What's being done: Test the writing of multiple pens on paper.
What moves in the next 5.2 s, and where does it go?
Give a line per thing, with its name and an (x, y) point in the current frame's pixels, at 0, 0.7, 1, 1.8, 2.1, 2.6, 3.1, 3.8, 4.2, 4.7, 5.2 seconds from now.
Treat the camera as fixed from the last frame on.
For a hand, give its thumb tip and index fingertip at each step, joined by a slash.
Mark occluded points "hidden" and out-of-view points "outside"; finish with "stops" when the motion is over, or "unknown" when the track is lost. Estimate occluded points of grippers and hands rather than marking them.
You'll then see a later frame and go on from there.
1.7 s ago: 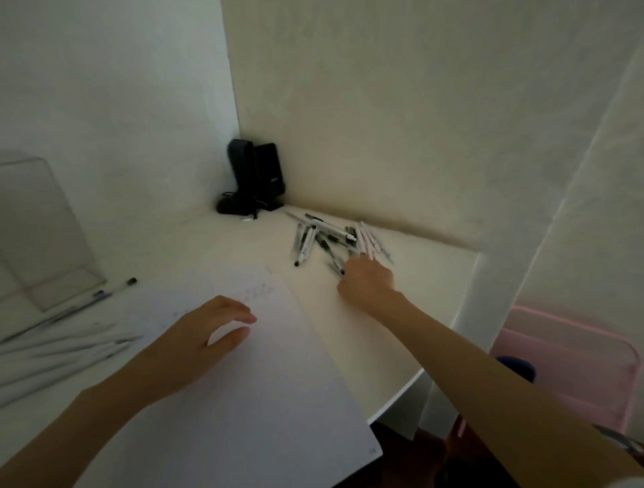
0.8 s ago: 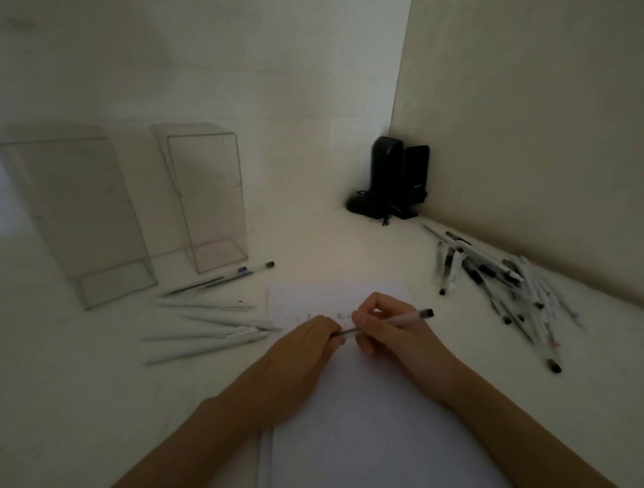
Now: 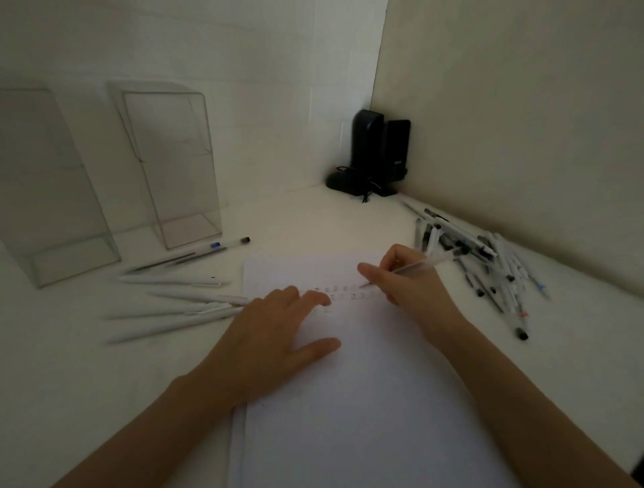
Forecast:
frosted pen with black end: (413, 267) (372, 272) (373, 270) (373, 272) (378, 269) (379, 278) (367, 288) (206, 266) stops
white click pen with blue label: hidden hidden hidden hidden hidden hidden hidden (435, 244) (397, 222) (327, 271) (362, 285)
left hand: (341, 341)/(334, 304) (337, 340)/(338, 323) (338, 339)/(340, 322) (338, 338)/(342, 320) (304, 311)/(321, 287) (320, 305)/(310, 300) (322, 308)/(318, 311) (186, 282)/(184, 269) (242, 276)/(240, 262) (299, 292)/(293, 302) (304, 306)/(299, 298)
right hand: (361, 266)/(379, 278) (337, 282)/(355, 288) (340, 284)/(357, 287) (338, 286)/(355, 290) (342, 278)/(359, 286) (347, 255)/(332, 288) (338, 281)/(325, 300) (427, 257)/(444, 275) (422, 240)/(422, 252) (354, 252)/(349, 255) (342, 270)/(342, 289)

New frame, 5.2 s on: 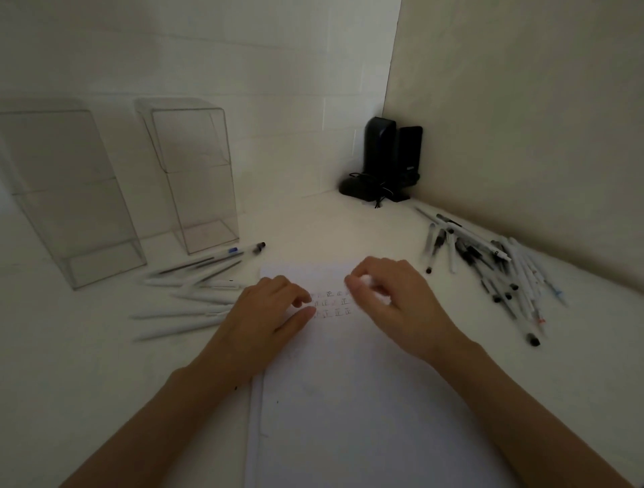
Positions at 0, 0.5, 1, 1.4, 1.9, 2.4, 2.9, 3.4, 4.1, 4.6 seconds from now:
white click pen with blue label: (373, 288) (394, 282) (393, 287) (393, 272) (389, 271) (389, 272) (393, 272) (317, 300) (252, 284) (219, 289)
clear pen with black grip: hidden hidden hidden hidden hidden hidden (431, 245) (431, 245) (451, 245) (329, 265)
left hand: (317, 308)/(312, 301) (329, 327)/(329, 321) (342, 355)/(351, 320) (340, 357)/(353, 321) (340, 354)/(354, 320) (338, 355)/(354, 320) (338, 356)/(353, 318) (325, 300)/(336, 285) (289, 288)/(269, 296) (297, 283)/(289, 264)
right hand: (353, 273)/(353, 292) (375, 255)/(365, 236) (351, 280)/(363, 287) (354, 287)/(369, 294) (357, 289)/(374, 292) (355, 290)/(372, 294) (356, 278)/(374, 292) (332, 292)/(325, 269) (453, 269)/(454, 261) (372, 253)/(365, 246)

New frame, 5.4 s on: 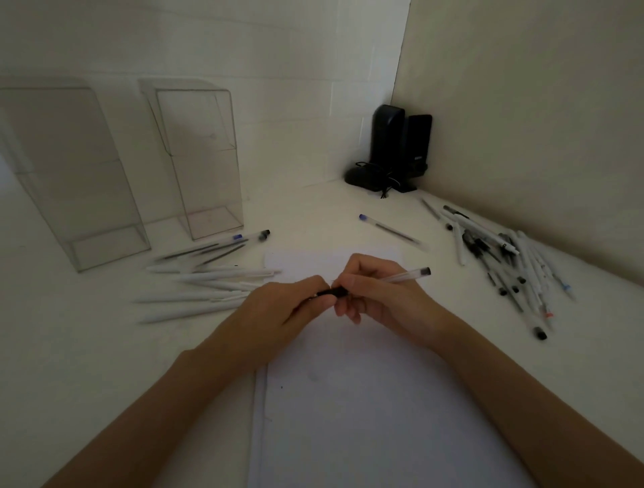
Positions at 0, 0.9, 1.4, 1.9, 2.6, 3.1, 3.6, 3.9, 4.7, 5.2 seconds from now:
clear pen with black grip: (370, 284) (413, 263) (411, 262) (411, 264) (403, 266) (406, 266) (385, 284) (273, 222) (233, 254) (233, 254)
pen cap with black clip: (320, 294) (323, 309) (322, 308) (322, 308) (318, 290) (316, 285) (328, 306) (244, 244) (200, 264) (200, 264)
frosted pen with blue end: (392, 231) (392, 231) (392, 231) (392, 231) (392, 231) (392, 231) (392, 231) (390, 224) (418, 259) (378, 290)
left hand: (333, 295)/(333, 303) (359, 357)/(360, 318) (358, 350)/(359, 318) (357, 349)/(360, 315) (333, 293)/(328, 284) (335, 289)/(325, 281) (338, 307)/(333, 310) (250, 247)/(250, 226) (324, 294)/(311, 274) (334, 308)/(339, 299)
right hand: (340, 280)/(341, 294) (375, 274)/(392, 281) (377, 275)/(397, 278) (376, 274)/(394, 280) (347, 261)/(364, 272) (373, 260)/(361, 272) (352, 277)/(330, 288) (390, 205)/(384, 218) (364, 269)/(373, 272) (341, 279)/(367, 292)

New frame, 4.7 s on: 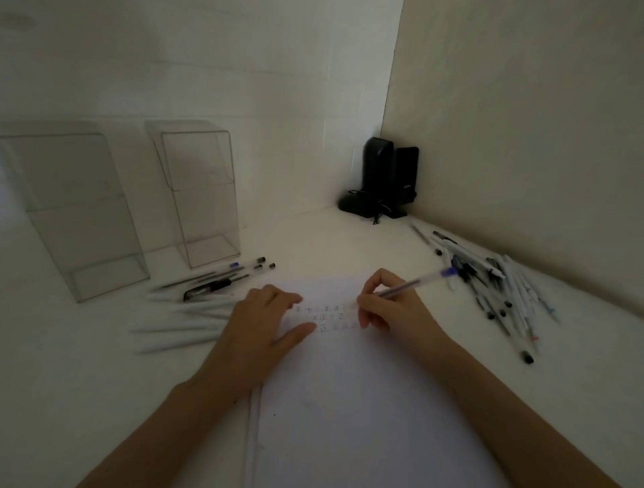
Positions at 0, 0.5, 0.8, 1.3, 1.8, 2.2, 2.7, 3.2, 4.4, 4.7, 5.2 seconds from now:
frosted pen with blue end: (404, 288) (366, 316) (368, 321) (424, 285) (406, 291) (408, 292) (406, 296) (391, 317) (369, 349) (519, 331) outside
left hand: (317, 322)/(306, 301) (327, 335)/(333, 325) (343, 334)/(342, 342) (347, 357)/(340, 304) (353, 381)/(362, 347) (352, 376)/(361, 346) (319, 326)/(335, 308) (336, 330)/(333, 298) (339, 350)/(339, 318) (455, 363)/(452, 369) outside
right hand: (356, 296)/(364, 299) (334, 307)/(359, 319) (334, 311)/(364, 321) (377, 277)/(382, 283) (371, 302)/(387, 308) (372, 304)/(389, 307) (351, 289)/(369, 305) (347, 291)/(337, 322) (333, 332)/(335, 354) (466, 302)/(459, 345) outside

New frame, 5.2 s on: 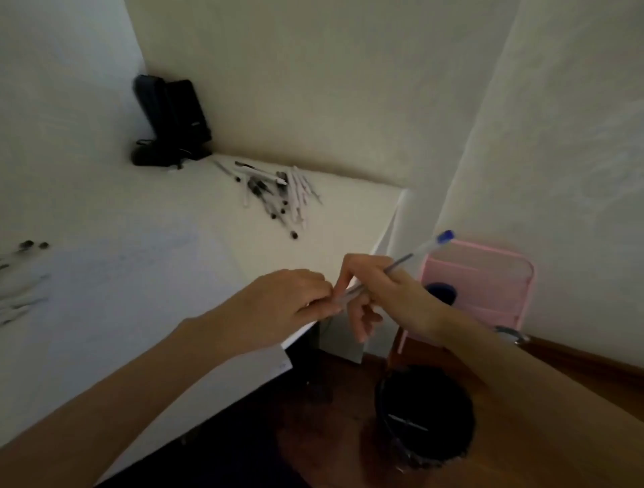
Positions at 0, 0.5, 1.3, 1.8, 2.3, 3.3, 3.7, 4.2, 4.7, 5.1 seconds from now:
frosted pen with black end: (281, 217) (281, 217) (289, 211) (114, 246) (129, 257) (187, 216) (179, 220) (178, 218) (175, 219) (172, 214)
left hand: (349, 303)/(324, 309) (325, 303)/(324, 278) (106, 285)/(123, 284) (76, 270)/(90, 275) (88, 281)/(111, 286) (127, 302)/(144, 282) (128, 301)/(144, 284) (126, 301)/(144, 283) (123, 301)/(143, 282) (89, 279)/(100, 262)
right hand: (344, 258)/(339, 293) (464, 364)/(456, 350) (290, 203)/(295, 204) (121, 239)/(127, 237) (103, 265)/(102, 270) (166, 238)/(178, 236) (166, 241)/(175, 236) (167, 240)/(175, 236) (165, 243)/(175, 237) (132, 227)/(157, 235)

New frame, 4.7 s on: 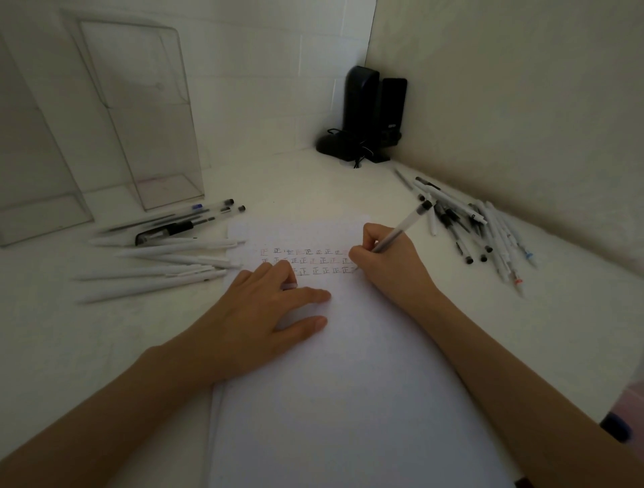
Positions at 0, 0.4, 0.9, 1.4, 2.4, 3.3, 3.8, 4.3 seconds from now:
frosted pen with black end: (392, 236) (406, 233) (382, 254) (372, 261) (173, 223) stops
labelled pen with black grip: (453, 233) (453, 233) (453, 233) (453, 233) (463, 229) (328, 254) (345, 267) (428, 223)
left hand: (324, 316)/(333, 292) (291, 271)/(300, 253) (307, 274)/(300, 268) (313, 283)/(315, 285) (264, 269)/(275, 269) (282, 266)/(282, 274) (309, 280)/(316, 287) (317, 292)/(314, 261)
right hand: (356, 252)/(377, 253) (343, 228)/(364, 246) (345, 248)/(329, 259) (327, 256)/(319, 274) (458, 247)/(474, 239) (345, 240)/(345, 243) (317, 266)/(319, 275) (390, 207)/(385, 216)

